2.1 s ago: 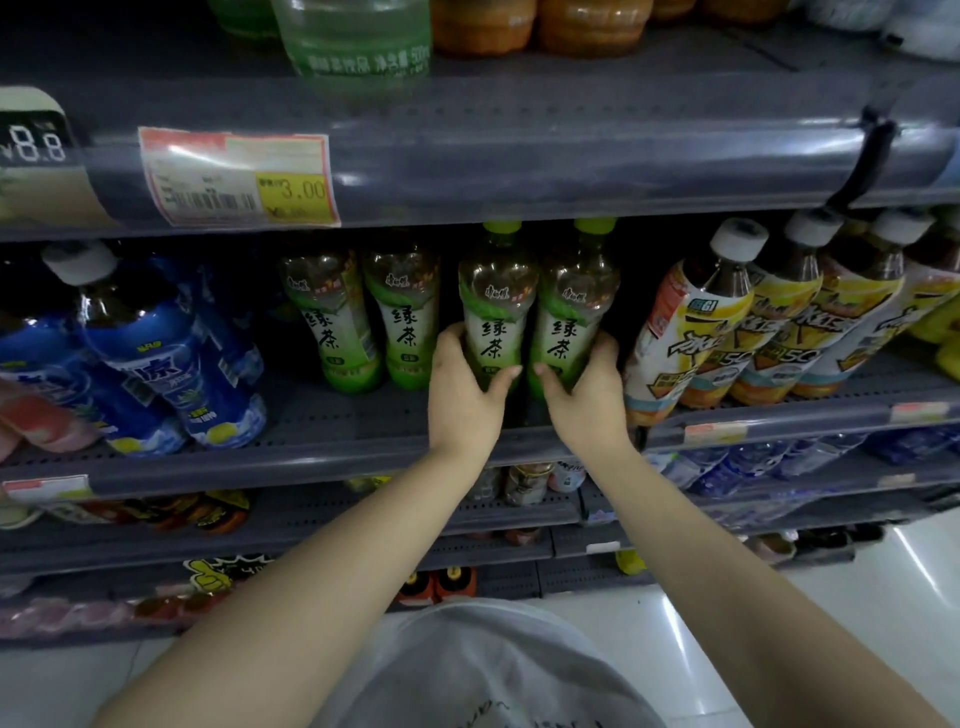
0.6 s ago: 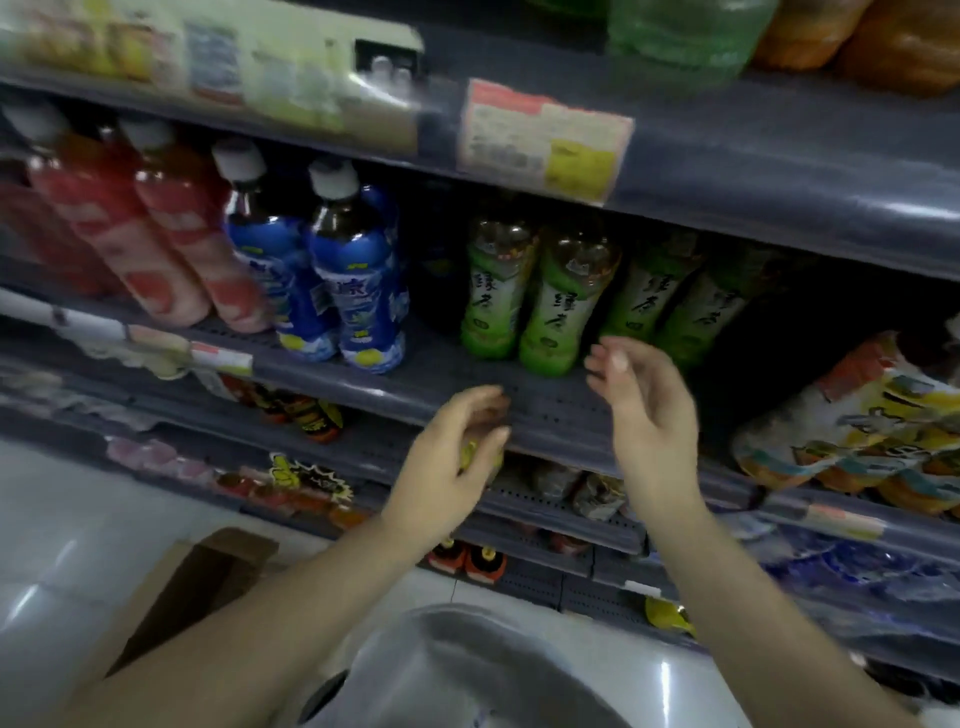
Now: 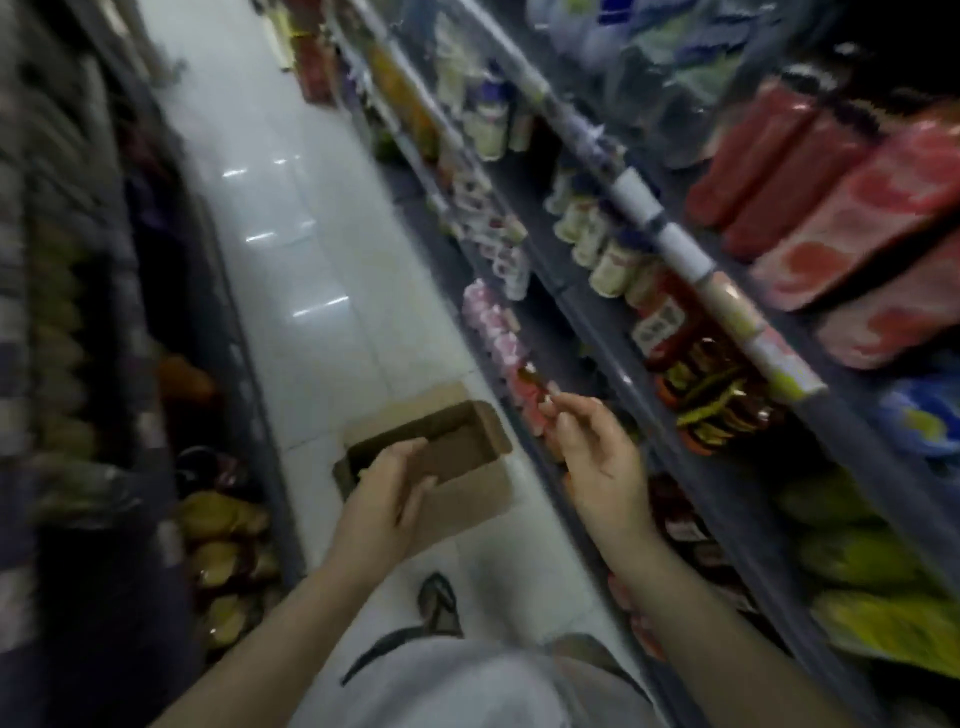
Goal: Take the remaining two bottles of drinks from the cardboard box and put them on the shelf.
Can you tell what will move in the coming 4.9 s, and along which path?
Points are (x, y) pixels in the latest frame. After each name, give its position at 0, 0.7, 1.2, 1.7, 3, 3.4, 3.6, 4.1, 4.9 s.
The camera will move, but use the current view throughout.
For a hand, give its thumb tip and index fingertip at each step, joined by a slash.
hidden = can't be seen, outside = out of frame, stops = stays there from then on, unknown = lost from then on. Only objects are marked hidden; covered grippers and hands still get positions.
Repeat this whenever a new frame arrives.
green tea bottle with green cap: hidden (371, 500) (371, 500) (371, 500) (344, 390) (324, 348) (320, 322) (562, 352) outside
green tea bottle with green cap: hidden (362, 481) (362, 481) (362, 481) (384, 379) (384, 341) (400, 332) (657, 418) outside
left hand: (432, 479)/(428, 442) (352, 472)/(343, 458) (367, 484)/(356, 478) (378, 499)/(351, 487) (366, 388)/(358, 375) (352, 348)/(346, 325) (359, 318)/(352, 289) (619, 330)/(627, 281) outside
right hand: (556, 411)/(543, 398) (372, 418)/(369, 407) (369, 448)/(366, 439) (353, 484)/(349, 468) (384, 386)/(377, 364) (382, 336)/(380, 321) (400, 319)/(399, 300) (713, 372)/(708, 352) outside

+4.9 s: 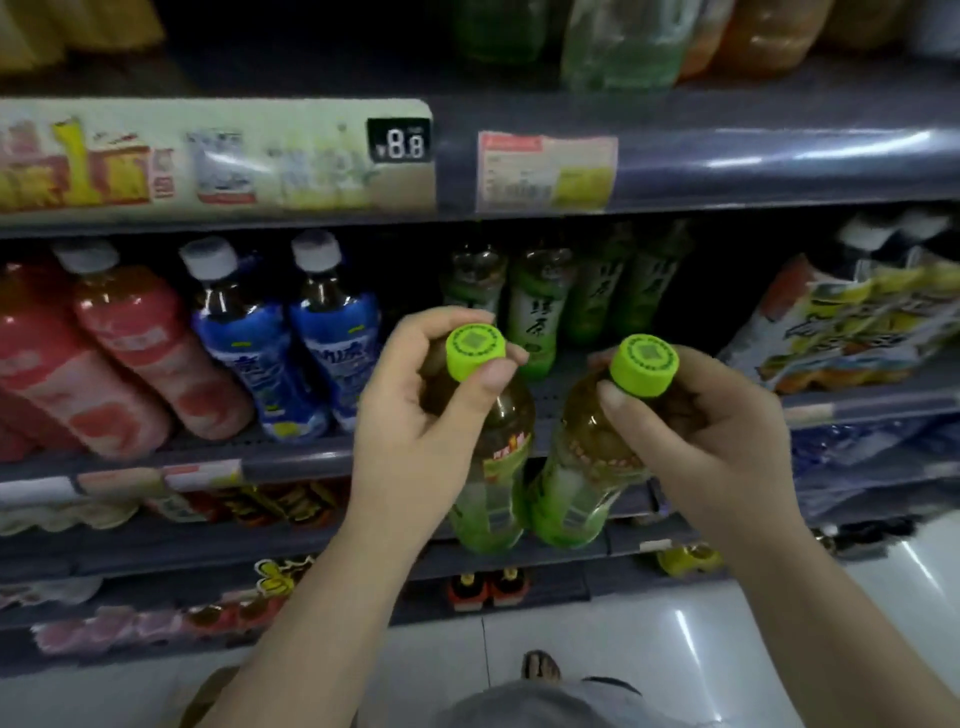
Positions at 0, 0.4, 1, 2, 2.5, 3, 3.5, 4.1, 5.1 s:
green tea bottle with green cap: (485, 443) (624, 350) (664, 309) (644, 312) (650, 311) (638, 306) (640, 303) (628, 301) (628, 301)
green tea bottle with green cap: (597, 446) (719, 364) (729, 305) (714, 314) (720, 314) (695, 305) stops
green tea bottle with green cap: (473, 284) (473, 284) (473, 284) (473, 284) (473, 284) (473, 284) (473, 284) (473, 284) (468, 310)
left hand: (502, 355)/(491, 325) (632, 262)/(621, 242) (678, 225)/(658, 204) (688, 268)/(649, 219) (698, 287)/(664, 226) (676, 277)/(644, 222) (679, 281)/(646, 223) (493, 343)/(449, 300) (483, 342)/(454, 311)
right hand: (605, 392)/(597, 373) (731, 308)/(724, 302) (737, 252)/(735, 246) (696, 279)/(697, 240) (703, 300)/(726, 258) (690, 270)/(704, 233) (688, 270)/(703, 233) (592, 352)/(615, 303) (520, 339)/(560, 312)

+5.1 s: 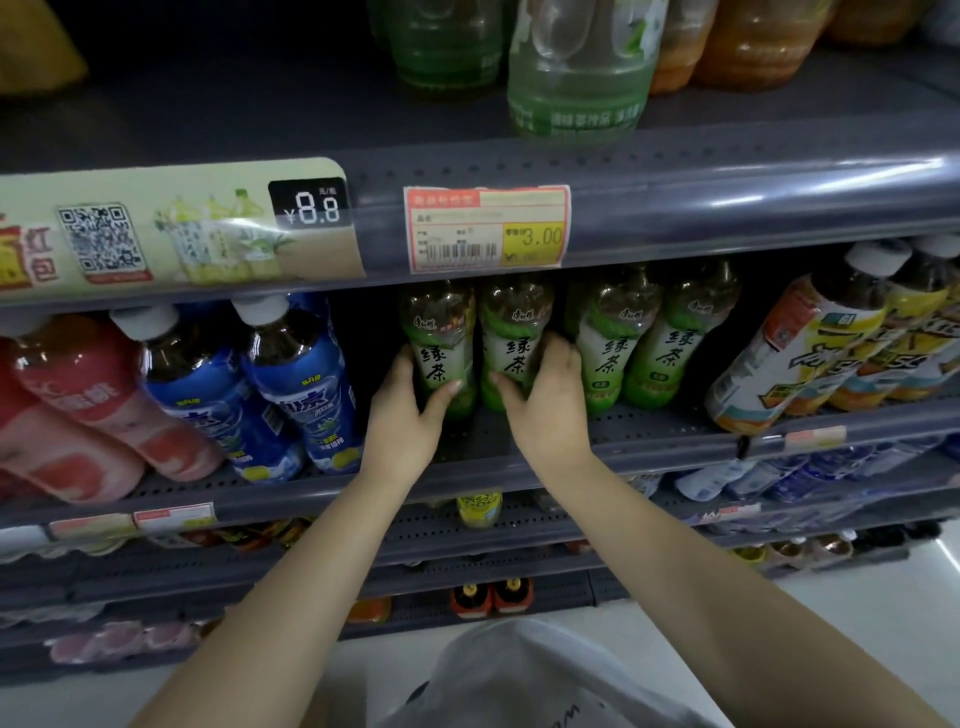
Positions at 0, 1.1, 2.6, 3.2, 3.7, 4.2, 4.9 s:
green tea bottle with green cap: (612, 336) (612, 336) (603, 329) (608, 345) (607, 353) stops
green tea bottle with green cap: (679, 333) (679, 333) (674, 327) (686, 341) (690, 351) stops
green tea bottle with green cap: (439, 344) (427, 374) stops
green tea bottle with green cap: (513, 338) (514, 367) stops
left hand: (457, 377)/(427, 343) (446, 462)/(400, 411) (629, 354)/(570, 323) (635, 378)/(584, 340) (644, 396)/(589, 343) (485, 451)/(427, 422) (462, 420)/(410, 376)
right hand: (497, 372)/(541, 340) (540, 428)/(584, 376) (652, 359)/(688, 349) (658, 389)/(692, 376) (662, 410)/(687, 377) (669, 424)/(704, 373) (652, 409)/(678, 394)

